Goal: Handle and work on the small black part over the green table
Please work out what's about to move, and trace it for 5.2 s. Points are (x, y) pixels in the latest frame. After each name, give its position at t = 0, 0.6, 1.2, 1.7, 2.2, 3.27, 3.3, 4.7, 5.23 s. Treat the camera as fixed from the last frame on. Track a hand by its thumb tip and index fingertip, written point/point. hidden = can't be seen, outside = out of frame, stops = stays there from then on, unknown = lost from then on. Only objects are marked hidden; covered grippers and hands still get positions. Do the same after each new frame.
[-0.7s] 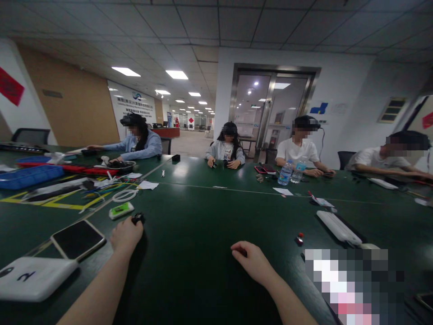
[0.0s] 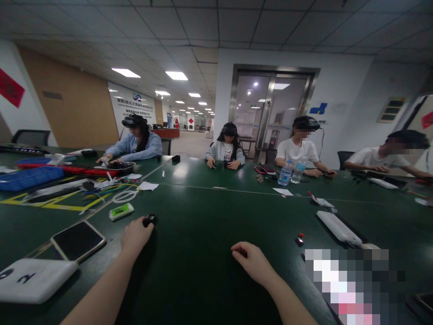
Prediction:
small black device: (150, 220) (217, 262) (213, 260) (216, 261) (213, 259) (213, 259) (213, 259) (211, 261) (209, 246)
tiny dark metallic insert: hidden hidden (221, 261) (239, 234) (250, 228) (239, 234) (235, 238) hidden hidden
left hand: (152, 223)/(146, 219) (213, 270)/(224, 259) (213, 272)/(224, 258) (213, 271)/(224, 257) (210, 270)/(222, 255) (212, 270)/(222, 253) (212, 271)/(222, 254) (212, 270)/(217, 264) (202, 255)/(216, 251)
right hand: (235, 254)/(231, 251) (224, 272)/(218, 259) (226, 258)/(222, 256) (238, 237)/(237, 232) (250, 229)/(251, 226) (239, 238)/(239, 232) (235, 243)/(235, 236) (220, 270)/(215, 263) (227, 260)/(223, 250)

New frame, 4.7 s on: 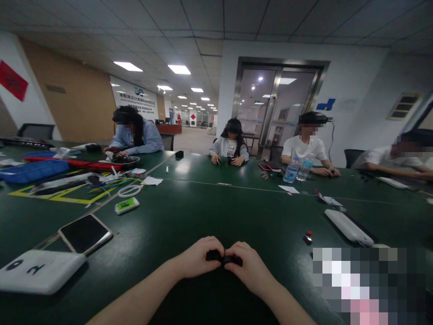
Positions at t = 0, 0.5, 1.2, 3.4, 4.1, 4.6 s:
small black device: (219, 257) (215, 242) (149, 215) (142, 215) (139, 215) (195, 227)
left hand: (220, 267)/(225, 261) (209, 252)/(223, 248) (146, 215)/(149, 209) (143, 217)/(135, 213) (140, 216)/(131, 218) (193, 233)/(195, 224)
right hand: (228, 267)/(222, 260) (234, 257)/(230, 247) (239, 253)/(234, 248) stops

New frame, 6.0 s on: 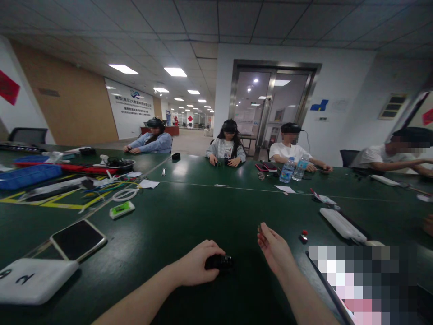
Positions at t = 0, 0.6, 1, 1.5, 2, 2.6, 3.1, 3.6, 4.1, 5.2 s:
small black device: (219, 262) (219, 261) (219, 261) (216, 261) (216, 261) (217, 263) (217, 261) (220, 259) (189, 223) (144, 218)
tiny dark metallic insert: (260, 227) (253, 232) (236, 238) (224, 263) hidden hidden hidden hidden hidden hidden
left hand: (217, 275)/(228, 259) (217, 274)/(229, 257) (218, 275)/(229, 255) (217, 274)/(228, 249) (216, 274)/(226, 257) (217, 273)/(226, 265) (217, 274)/(232, 268) (217, 271)/(232, 267) (184, 230)/(193, 223) (143, 217)/(141, 214)
right hand: (259, 224)/(260, 226) (254, 228)/(254, 231) (236, 242)/(235, 238) (225, 272)/(224, 267) (226, 271)/(223, 266) (225, 275)/(225, 268) (228, 270)/(223, 269) (228, 269)/(227, 262) (234, 259)/(232, 253) (234, 257)/(230, 254)

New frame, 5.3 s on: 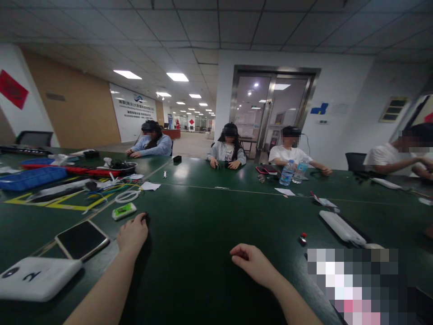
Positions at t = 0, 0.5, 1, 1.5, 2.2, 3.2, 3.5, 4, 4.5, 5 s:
small black device: (145, 218) (145, 218) (144, 218) (144, 218) (158, 218) (218, 265) stops
tiny dark metallic insert: hidden hidden hidden hidden hidden hidden (261, 227) (261, 229) (260, 228) (226, 259)
left hand: (144, 218)/(143, 215) (143, 219)/(143, 214) (142, 219)/(142, 215) (143, 220)/(142, 215) (156, 221)/(159, 215) (218, 279)/(227, 253) (217, 278)/(225, 251) (216, 279)/(225, 251) (217, 278)/(225, 252) (217, 278)/(226, 256)
right hand: (233, 259)/(230, 256) (234, 259)/(230, 255) (233, 259)/(230, 256) (234, 259)/(230, 256) (233, 258)/(229, 255) (226, 284)/(223, 274) (260, 224)/(260, 224) (261, 226)/(262, 226) (259, 225)/(260, 225) (225, 266)/(225, 258)

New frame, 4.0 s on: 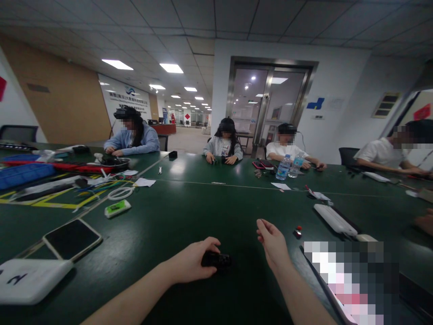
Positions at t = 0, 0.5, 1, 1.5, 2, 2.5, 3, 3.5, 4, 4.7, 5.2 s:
small black device: (216, 260) (216, 260) (214, 259) (214, 260) (215, 262) (211, 243) (150, 213) (144, 214) stops
tiny dark metallic insert: (258, 223) (256, 222) (223, 254) (224, 263) hidden hidden hidden hidden hidden hidden hidden
left hand: (213, 273)/(222, 246) (214, 273)/(222, 247) (214, 273)/(223, 251) (214, 273)/(222, 255) (214, 272)/(224, 263) (203, 251)/(216, 248) (148, 216)/(149, 210) (141, 216)/(142, 212) stops
right hand: (257, 220)/(258, 220) (256, 220)/(257, 220) (222, 261)/(222, 253) (224, 273)/(223, 264) (222, 276)/(221, 265) (224, 265)/(221, 250) (227, 259)/(224, 251) (236, 248)/(234, 245) stops

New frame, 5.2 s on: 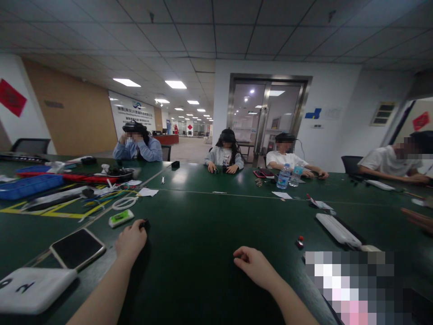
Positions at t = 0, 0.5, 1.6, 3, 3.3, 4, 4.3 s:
small black device: (145, 226) (145, 226) (172, 228) (217, 272) stops
tiny dark metallic insert: hidden hidden hidden (253, 236) (251, 239) (248, 249) (246, 246)
left hand: (142, 227)/(142, 222) (142, 227)/(143, 222) (168, 232)/(173, 224) (215, 284)/(222, 268) (215, 283)/(227, 268) stops
right hand: (237, 261)/(233, 257) (236, 260)/(233, 257) (236, 260)/(232, 257) (252, 237)/(252, 233) (250, 240)/(250, 239) (248, 252)/(248, 251) (247, 250)/(247, 248)

